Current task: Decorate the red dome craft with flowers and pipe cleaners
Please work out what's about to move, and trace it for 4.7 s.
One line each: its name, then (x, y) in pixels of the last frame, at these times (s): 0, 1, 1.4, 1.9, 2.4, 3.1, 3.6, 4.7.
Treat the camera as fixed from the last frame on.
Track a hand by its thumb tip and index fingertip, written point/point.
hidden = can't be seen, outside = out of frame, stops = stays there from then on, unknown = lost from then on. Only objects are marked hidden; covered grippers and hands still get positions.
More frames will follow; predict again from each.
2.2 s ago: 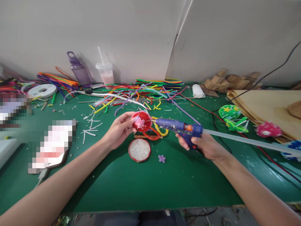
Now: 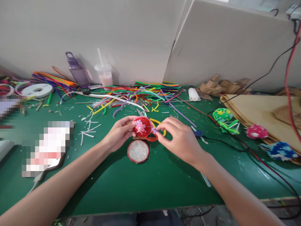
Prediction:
small purple flower: (154, 131) (149, 128) (150, 129) (150, 129) (150, 133) (150, 134) (150, 134) (147, 132)
left hand: (138, 123)/(140, 119) (138, 124)/(140, 120) (138, 126)/(140, 120) (138, 125)/(140, 121) (140, 126)/(141, 122) (141, 127)/(143, 123) (142, 128)/(144, 124) (137, 127)/(137, 124)
right hand: (159, 132)/(157, 133) (156, 127)/(157, 121) (150, 129)/(153, 117) (156, 124)/(157, 115) (152, 131)/(153, 116) (153, 133)/(151, 116) (153, 133)/(152, 115) (150, 126)/(146, 122)

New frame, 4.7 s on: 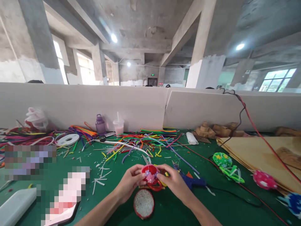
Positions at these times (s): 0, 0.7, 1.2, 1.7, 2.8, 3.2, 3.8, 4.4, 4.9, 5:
red dome craft: (150, 175) (144, 165) (144, 166) (143, 163) (146, 165) (146, 165) (146, 166) (144, 163) (142, 161) (142, 161)
blue hot glue gun: (187, 180) (187, 180) (186, 176) (184, 157) (175, 169) (175, 169) (175, 169) (180, 175) (181, 184) (188, 185)
small purple flower: (155, 178) (149, 165) (149, 165) (148, 160) (151, 164) (151, 164) (152, 165) (149, 161) (147, 159) (147, 159)
left hand: (147, 173)/(147, 171) (140, 165)/(141, 160) (140, 166)/(141, 161) (139, 164)/(139, 161) (142, 166)/(142, 163) (142, 166)/(142, 163) (142, 166)/(142, 162) (140, 165)/(139, 162) stops
right hand: (157, 172)/(154, 168) (195, 169)/(187, 164) (193, 181)/(187, 175) (196, 161)/(181, 160) (186, 175)/(176, 177) (185, 174)/(177, 177) (185, 175)/(176, 176) (188, 182)/(182, 173) (189, 188)/(182, 177) (182, 182)/(177, 175)

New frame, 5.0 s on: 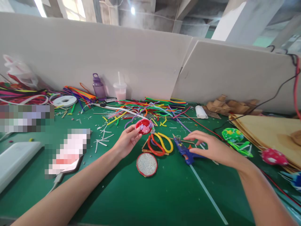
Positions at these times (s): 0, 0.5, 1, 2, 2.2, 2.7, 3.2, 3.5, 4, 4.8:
red dome craft: (144, 126) (145, 128) (146, 129) (152, 134) stops
small purple flower: (150, 125) (151, 127) (152, 128) (159, 135) stops
left hand: (141, 129)/(139, 127) (141, 129)/(139, 128) (142, 130)/(141, 128) (148, 135)/(148, 132) stops
right hand: (187, 150)/(181, 143) (149, 160)/(148, 163) (149, 160)/(147, 160) (164, 137)/(163, 141) (164, 137)/(162, 141) (165, 137)/(163, 141) (165, 137)/(162, 140) (165, 137)/(163, 139) stops

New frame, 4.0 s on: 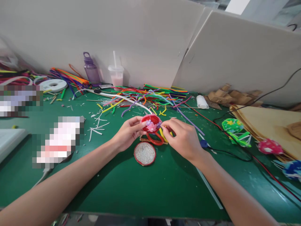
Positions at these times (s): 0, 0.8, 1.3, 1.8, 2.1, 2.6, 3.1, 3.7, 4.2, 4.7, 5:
red dome craft: (150, 122) (151, 123) (151, 123) (149, 121) (148, 120) (153, 128) (152, 127) (154, 130) (156, 123) stops
small purple flower: (159, 125) (159, 125) (159, 125) (156, 122) (155, 121) (160, 131) (159, 131) (161, 135) (163, 128) stops
left hand: (148, 124)/(147, 121) (147, 123)/(147, 121) (147, 123)/(148, 121) (145, 121)/(145, 119) (143, 119)/(144, 116) (149, 126)/(150, 123) (148, 124)/(149, 122) (149, 124)/(152, 124) (153, 135)/(153, 129) (154, 134)/(153, 131) (150, 125)/(150, 131)
right hand: (165, 127)/(162, 129) (167, 125)/(164, 128) (165, 127)/(162, 129) (171, 121)/(168, 119) (176, 117)/(171, 121) (163, 122)/(161, 131) (163, 129)/(156, 128) (161, 127)/(160, 129) (164, 121)/(163, 124) stops

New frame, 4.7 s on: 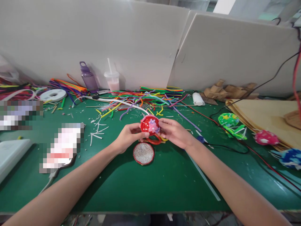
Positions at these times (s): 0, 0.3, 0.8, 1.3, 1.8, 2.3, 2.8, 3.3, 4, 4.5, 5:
red dome craft: (150, 125) (151, 125) (151, 127) (151, 129) (151, 128) (150, 128) (150, 125) (149, 128) (152, 136) (151, 137) (150, 130)
small purple flower: (157, 129) (159, 129) (159, 130) (159, 131) (159, 131) (158, 131) (156, 129) (155, 130) (157, 138) (156, 139) (155, 132)
left hand: (150, 134)/(150, 132) (146, 127)/(146, 132) (145, 127)/(147, 133) (144, 125)/(144, 132) (143, 123)/(145, 132) (144, 124)/(145, 131) (139, 120)/(144, 128) (143, 124)/(142, 133) (148, 131)/(146, 139) (147, 130)/(145, 138) (146, 126)/(147, 134)
right hand: (158, 123)/(156, 125) (158, 122)/(157, 124) (158, 122)/(157, 124) (157, 123)/(156, 126) (158, 123)/(156, 125) (157, 123)/(156, 126) (157, 123)/(156, 124) (157, 121)/(154, 122) (155, 128)/(158, 133) (154, 127)/(157, 133) (156, 123)/(157, 127)

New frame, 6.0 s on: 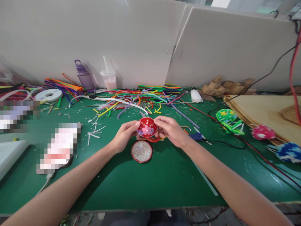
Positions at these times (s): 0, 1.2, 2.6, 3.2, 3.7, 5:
red dome craft: (147, 127) (133, 121) (134, 121) (134, 121) (134, 121) (133, 116)
pink pipe cleaner: hidden hidden hidden (106, 95) (92, 36) (233, 115)
left hand: (141, 123)/(143, 131) (130, 116)/(131, 118) (101, 108)/(100, 111) (94, 93)/(92, 97) outside/(62, 23) (130, 117)/(132, 115)
right hand: (153, 120)/(153, 126) (165, 111)/(159, 116) (168, 109)/(161, 115) (168, 109)/(162, 115) (170, 109)/(166, 107) (204, 104)/(185, 101)

